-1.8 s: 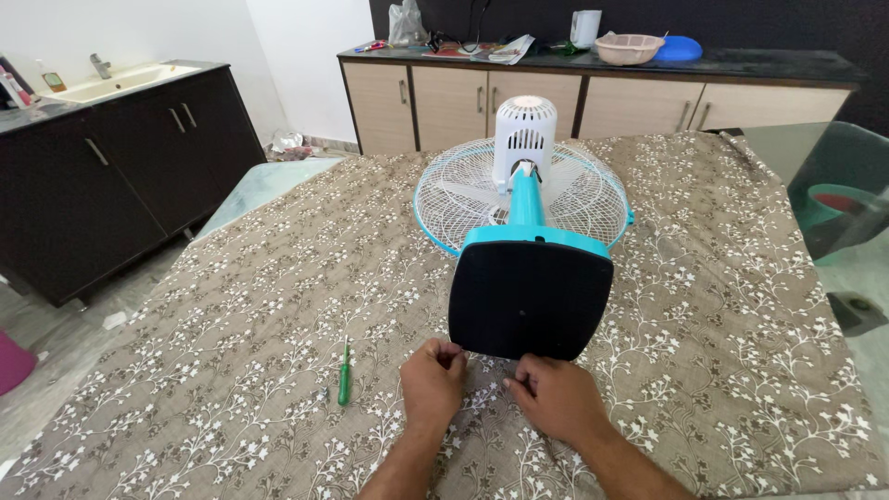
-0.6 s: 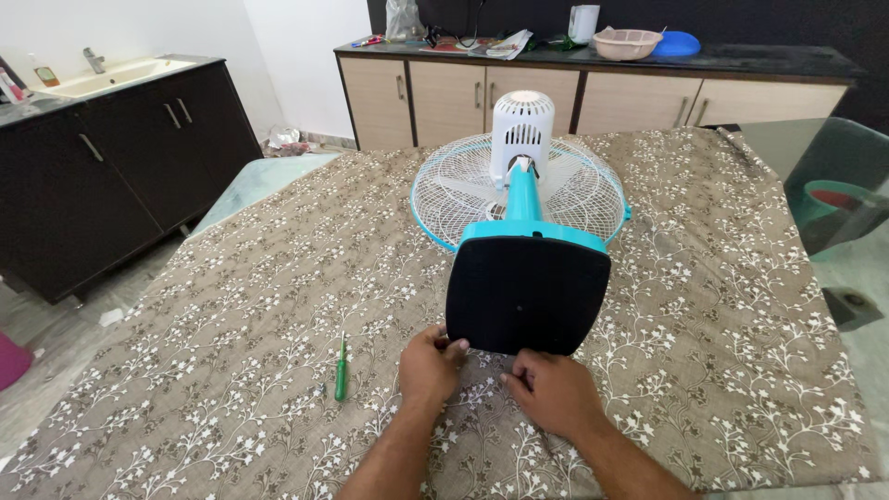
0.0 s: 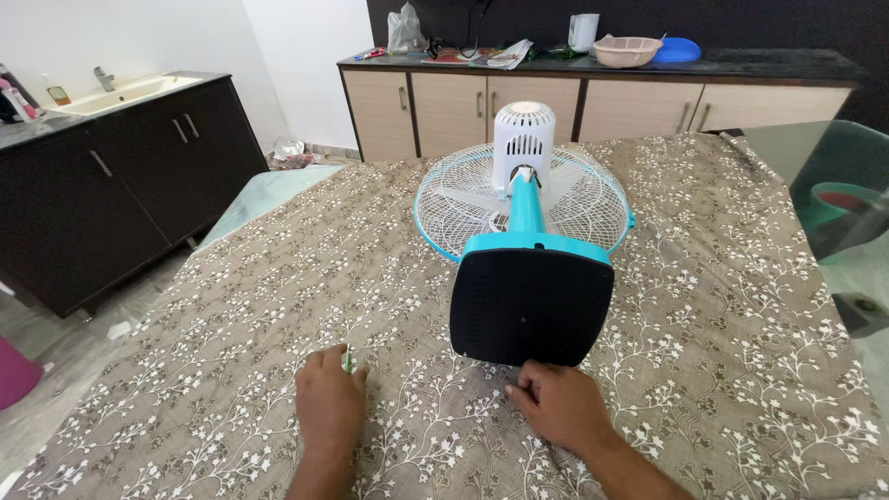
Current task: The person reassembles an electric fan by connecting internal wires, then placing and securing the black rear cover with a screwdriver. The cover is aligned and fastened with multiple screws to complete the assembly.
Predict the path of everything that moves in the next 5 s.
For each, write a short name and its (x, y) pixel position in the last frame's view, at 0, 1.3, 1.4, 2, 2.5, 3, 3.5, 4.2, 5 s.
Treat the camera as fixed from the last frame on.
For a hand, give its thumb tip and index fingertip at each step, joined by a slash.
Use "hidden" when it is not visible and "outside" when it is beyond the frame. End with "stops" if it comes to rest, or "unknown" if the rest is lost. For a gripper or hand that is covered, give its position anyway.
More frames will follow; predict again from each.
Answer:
green screwdriver: (347, 365) (478, 417) (478, 418) (471, 408) (469, 406) (475, 405) stops
left hand: (365, 371)/(340, 351) (457, 363)/(461, 331) stops
right hand: (510, 393)/(527, 394) (470, 411)/(470, 403) (471, 409)/(472, 403) (474, 400)/(464, 399) (470, 395)/(465, 402) (471, 395)/(464, 401) (474, 388)/(470, 396) stops

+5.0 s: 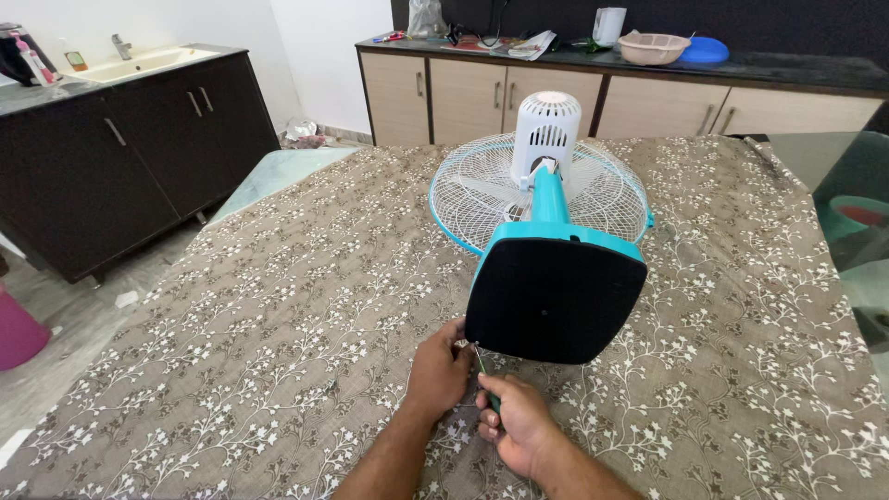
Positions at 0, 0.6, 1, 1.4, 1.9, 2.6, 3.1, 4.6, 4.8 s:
left hand: (472, 348)/(472, 319) (473, 347)/(474, 321) (473, 347)/(473, 321) (472, 348)/(474, 322) (472, 347)/(471, 320) (474, 347)/(472, 320) (475, 350)/(475, 323) (440, 363)/(437, 345) (363, 373)/(353, 359)
right hand: (485, 377)/(485, 384) (486, 374)/(488, 383) (483, 376)/(483, 385) (487, 370)/(481, 384) (494, 363)/(485, 379) (493, 366)/(481, 380) (491, 371)/(476, 383) (456, 393)/(457, 397) (453, 399)/(456, 402)

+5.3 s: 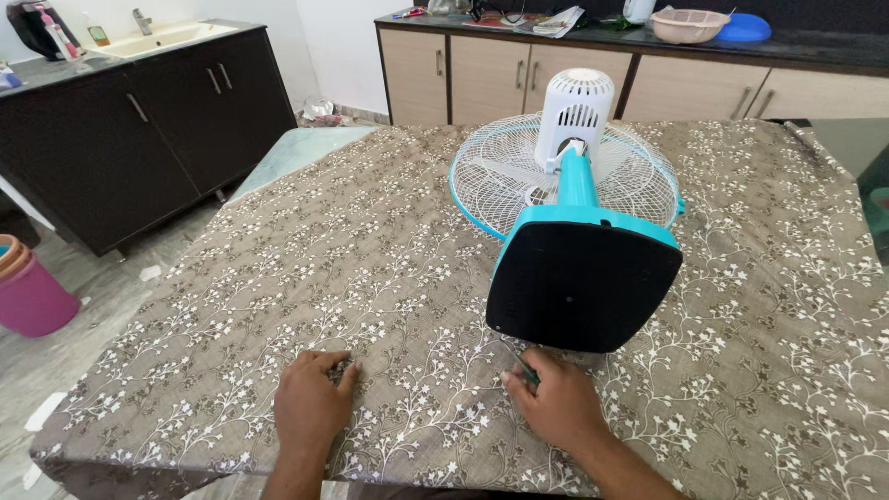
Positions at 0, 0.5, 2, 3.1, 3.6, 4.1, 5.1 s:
green screwdriver: (528, 372) (520, 382) (613, 371) (615, 361) (618, 369) (632, 394) (613, 386)
left hand: (356, 369)/(346, 360) (350, 352)/(342, 356) (508, 329)/(489, 314) stops
right hand: (506, 377)/(522, 378) (500, 387)/(519, 380) (593, 371)/(599, 369) (600, 357)/(622, 364) (621, 375)/(628, 364) (620, 396)/(633, 394) (618, 382)/(614, 376)

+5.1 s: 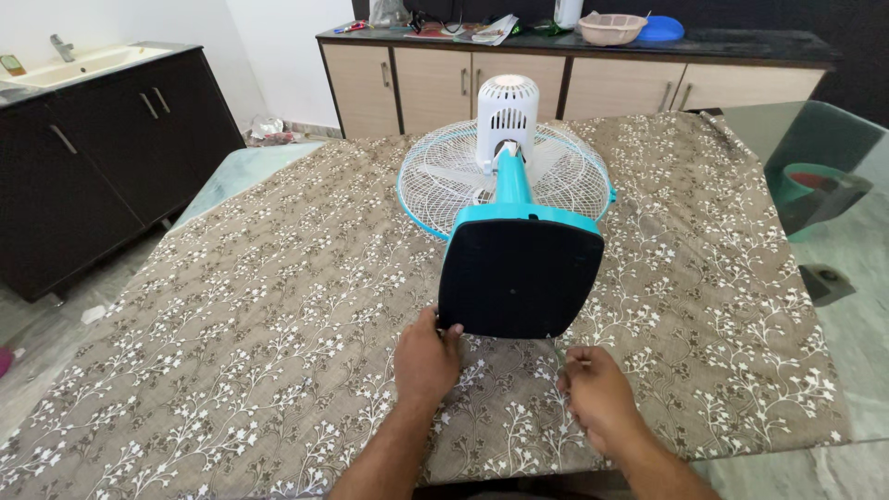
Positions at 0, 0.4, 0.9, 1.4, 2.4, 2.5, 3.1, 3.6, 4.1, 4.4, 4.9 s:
green screwdriver: (564, 368) (557, 375) (554, 371) (553, 366) (552, 361) (553, 362) (557, 376) (554, 383) (554, 381) (557, 385) (561, 382)
right hand: (568, 363)/(564, 358) (560, 366)/(551, 362) (555, 370)/(546, 364) (551, 361)/(542, 362) (550, 357)/(541, 360) (552, 358)/(544, 358) (560, 355)/(547, 360) (550, 357)/(538, 358) (547, 359)/(538, 353) (547, 364)/(539, 362) (560, 359)/(543, 360)

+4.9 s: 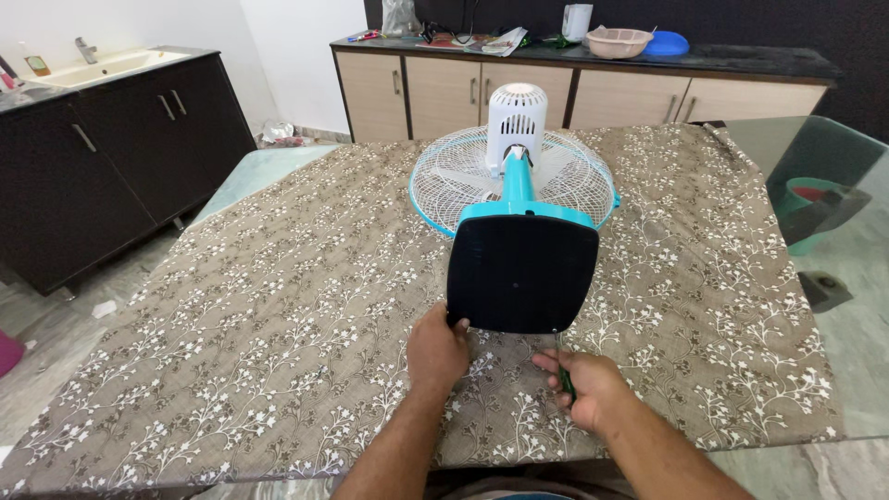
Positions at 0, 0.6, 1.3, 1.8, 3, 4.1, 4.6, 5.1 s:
green screwdriver: (564, 375) (563, 378) (562, 374) (554, 373) (503, 358) stops
left hand: (463, 319)/(456, 320) (463, 320)/(453, 320) (464, 320)/(454, 319) (462, 319)/(456, 317) (321, 364)/(312, 361) (435, 268)/(434, 264) (464, 238)/(460, 235) (464, 233)/(433, 204)
right hand: (563, 353)/(546, 354) (552, 357)/(547, 357) (566, 358)/(552, 359) (551, 353)/(547, 351) (497, 365)/(509, 357) stops

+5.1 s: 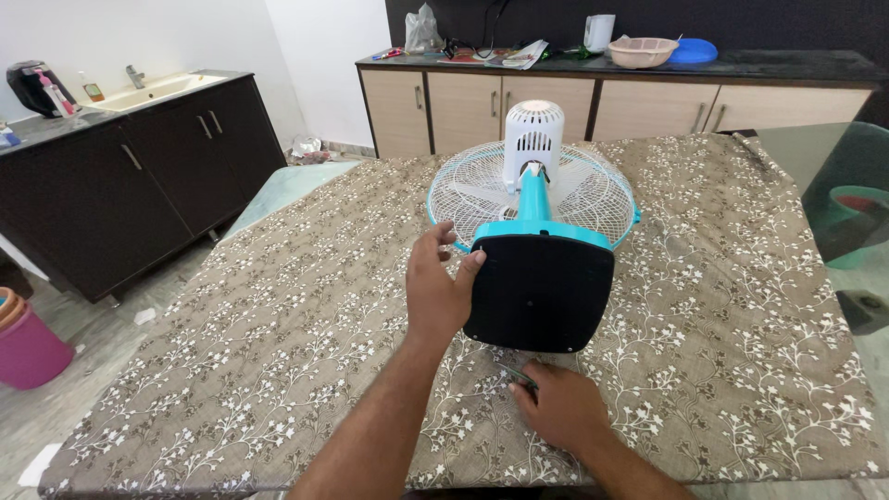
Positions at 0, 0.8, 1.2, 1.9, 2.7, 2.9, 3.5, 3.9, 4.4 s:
green screwdriver: (522, 378) (537, 355) (502, 320) (496, 311) (494, 296) (495, 293) (495, 297) (492, 305) (472, 291)
left hand: (479, 253)/(448, 224) (486, 250)/(486, 230) (482, 253)/(481, 232) (481, 255)/(483, 234) (477, 252)/(481, 239) (481, 253)/(483, 240) (481, 252)/(488, 240) (451, 284)/(455, 295) (469, 299)/(474, 312)
right hand: (514, 389)/(528, 383) (531, 365)/(531, 356) (495, 313)/(491, 320) (497, 290)/(481, 298) (508, 276)/(485, 291) (489, 279)/(494, 294) (497, 270)/(484, 283) (490, 266)/(476, 282) (505, 260)/(523, 256)

